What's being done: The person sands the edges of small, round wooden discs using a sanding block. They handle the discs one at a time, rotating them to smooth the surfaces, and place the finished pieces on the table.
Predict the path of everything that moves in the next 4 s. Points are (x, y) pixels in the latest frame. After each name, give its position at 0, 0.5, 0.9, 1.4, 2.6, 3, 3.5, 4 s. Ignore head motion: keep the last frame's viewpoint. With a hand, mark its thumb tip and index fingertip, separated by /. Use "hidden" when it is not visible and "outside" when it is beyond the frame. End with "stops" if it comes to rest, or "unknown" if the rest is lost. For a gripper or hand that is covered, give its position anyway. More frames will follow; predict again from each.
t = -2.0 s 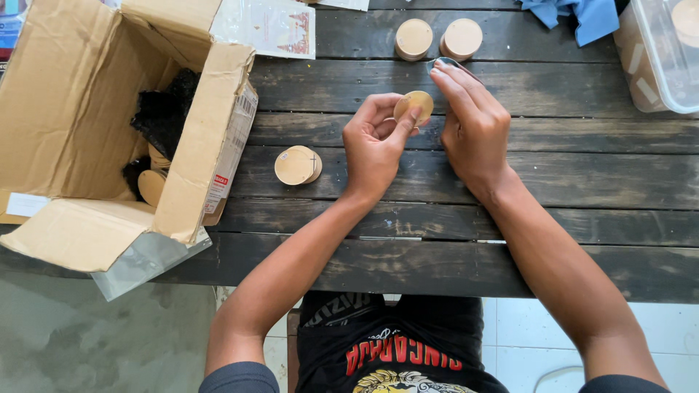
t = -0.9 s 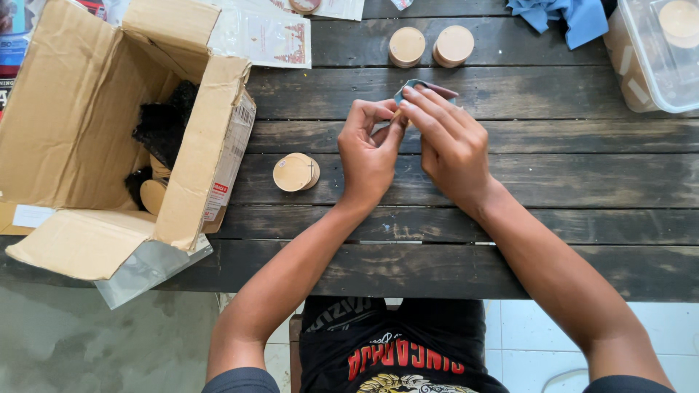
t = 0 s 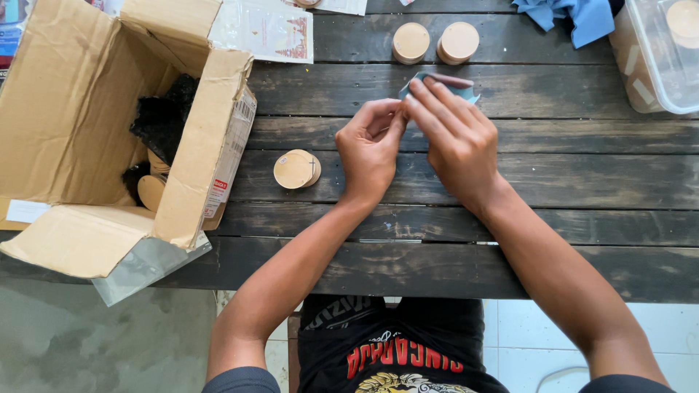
folded sandpaper: (439, 85) (426, 95) (433, 80) (452, 71) (444, 74) (425, 94) (456, 67) (432, 79)
left hand: (406, 110)/(403, 103) (402, 118)/(399, 130) (407, 110)/(406, 106) (407, 109)/(402, 109) (407, 110)/(403, 91) (399, 109)/(393, 115) (405, 111)/(388, 114) (406, 114)/(393, 125)
right hand: (426, 111)/(405, 99) (418, 131)/(392, 111) (438, 111)/(408, 87) (458, 100)/(428, 80) (457, 103)/(425, 83) (415, 123)/(389, 112) (454, 91)/(428, 75) (441, 108)/(411, 82)

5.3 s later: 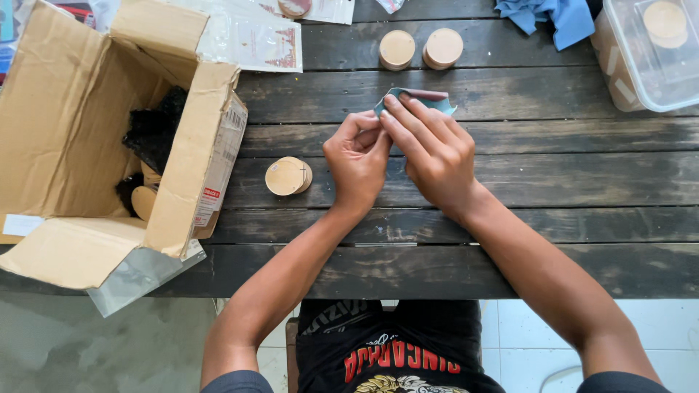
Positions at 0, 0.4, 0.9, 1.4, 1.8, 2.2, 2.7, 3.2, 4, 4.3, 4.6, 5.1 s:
folded sandpaper: (416, 97) (427, 80) (422, 94) (422, 94) (437, 79) (438, 79) (418, 84) (421, 83) (437, 80) (433, 83) (425, 95) (438, 77)
left hand: (391, 121)/(385, 121) (396, 120)/(386, 128) (392, 120)/(390, 108) (389, 119)/(385, 115) (393, 117)/(376, 120) (387, 114)/(377, 114) (393, 118)/(377, 130) (395, 119)/(376, 136) (404, 119)/(403, 111) (405, 120)/(403, 111) (400, 119)/(396, 114) (400, 118)/(381, 123)
right hand: (405, 123)/(383, 109) (430, 106)/(405, 87) (422, 129)/(396, 113) (411, 127)/(385, 111) (442, 110)/(412, 86) (444, 106)/(417, 91) (423, 106)/(398, 93) (418, 110)/(397, 92) (446, 107)/(417, 97) (437, 109)/(413, 99) (412, 124)/(389, 112) (443, 102)/(417, 86)

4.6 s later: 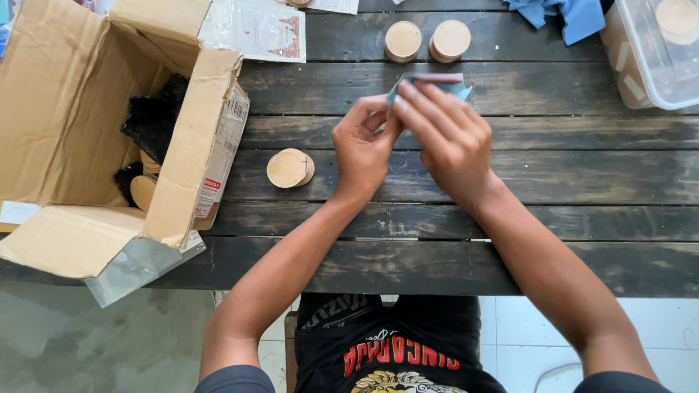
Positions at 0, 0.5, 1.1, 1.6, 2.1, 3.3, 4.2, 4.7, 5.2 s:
round wooden disc: (406, 105) (400, 105) (394, 103) (396, 108) (395, 102) (387, 103) (403, 101) (396, 98) (396, 98)
folded sandpaper: (429, 84) (443, 66) (432, 73) (430, 78) (440, 74) (424, 82) (434, 71) (431, 71) (440, 67)
left hand: (402, 110)/(399, 105) (402, 109)/(383, 114) (400, 106)/(389, 108) (402, 109)/(389, 117) (398, 105)/(384, 112) (398, 105)/(380, 118) (401, 101)/(393, 92) (395, 99)/(386, 95) (392, 99)/(386, 87)
right hand: (415, 114)/(392, 102) (447, 92)/(421, 76) (419, 100)/(396, 91) (424, 104)/(398, 92) (438, 97)/(411, 82) (419, 108)/(396, 90) (433, 97)/(409, 80) (428, 97)/(404, 80) (440, 96)/(414, 81)

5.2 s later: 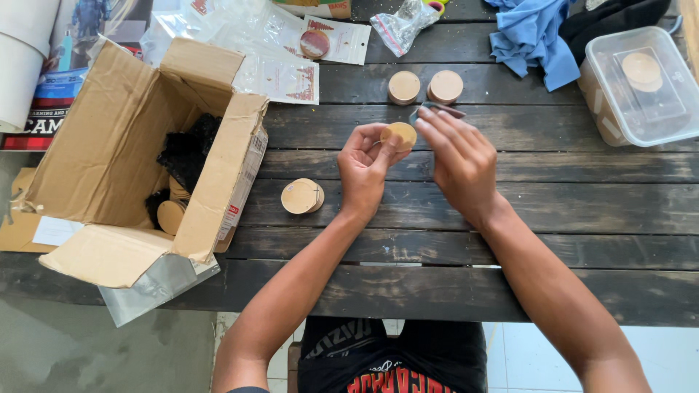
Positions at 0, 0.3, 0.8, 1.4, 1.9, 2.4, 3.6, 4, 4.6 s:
round wooden disc: (399, 136) (397, 134) (403, 135) (405, 137) (407, 136) (411, 137) (407, 82) stops
folded sandpaper: (436, 111) (436, 109) (445, 103) (436, 117) (434, 111) (441, 106) (494, 78) stops
left hand: (395, 137)/(389, 127) (391, 136)/(380, 131) (396, 137)/(389, 131) (408, 144)/(397, 140) (407, 145)/(396, 144) (409, 145)/(398, 142) (409, 71)/(406, 62) (418, 89)/(422, 67) (408, 103)/(416, 83)
right hand: (436, 135)/(413, 122) (436, 130)/(413, 120) (448, 121)/(424, 111) (430, 139)/(410, 132) (428, 131)/(407, 121) (443, 125)/(419, 115) (490, 99)/(475, 82) stops

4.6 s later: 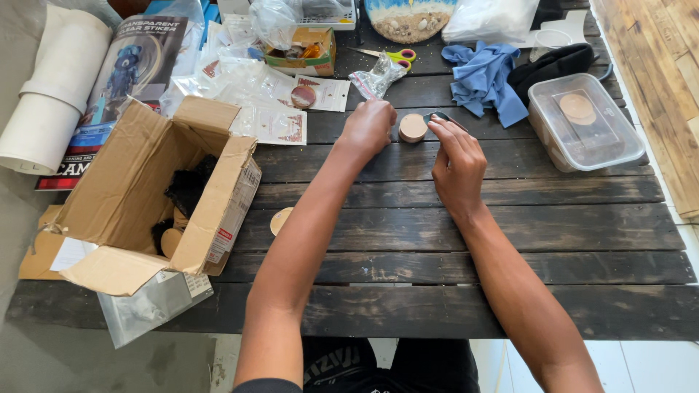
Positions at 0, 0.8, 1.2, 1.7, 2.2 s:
round wooden disc: (282, 222) (287, 225) (284, 225) (335, 215) (385, 183)
left hand: (386, 143)/(391, 126) (298, 238)/(291, 213) (301, 238)/(286, 207) (356, 232)/(339, 190) (404, 199)/(395, 167)

